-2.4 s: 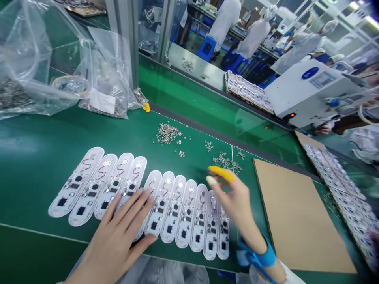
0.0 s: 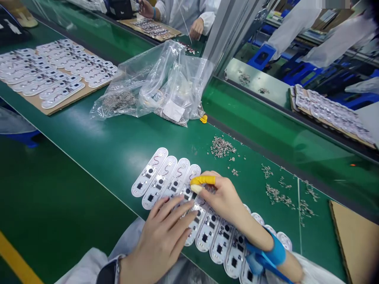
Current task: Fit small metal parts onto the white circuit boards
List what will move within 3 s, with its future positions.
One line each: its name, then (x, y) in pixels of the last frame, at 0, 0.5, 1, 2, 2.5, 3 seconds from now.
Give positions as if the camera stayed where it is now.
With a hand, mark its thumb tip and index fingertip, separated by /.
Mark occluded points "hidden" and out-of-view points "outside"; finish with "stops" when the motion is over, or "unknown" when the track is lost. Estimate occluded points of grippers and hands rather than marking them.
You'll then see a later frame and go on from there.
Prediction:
small metal part: hidden hidden hidden (294, 175) (211, 253) (179, 180)
left hand: (189, 231)/(200, 225) (176, 217)/(193, 210) (174, 222)/(196, 214) (216, 257)/(225, 240) (213, 244)/(205, 272) (177, 221)/(188, 223)
right hand: (196, 196)/(194, 201) (189, 182)/(186, 184) (200, 185)/(193, 184) (292, 180)/(290, 179) (214, 261)/(214, 263) (176, 183)/(178, 188)

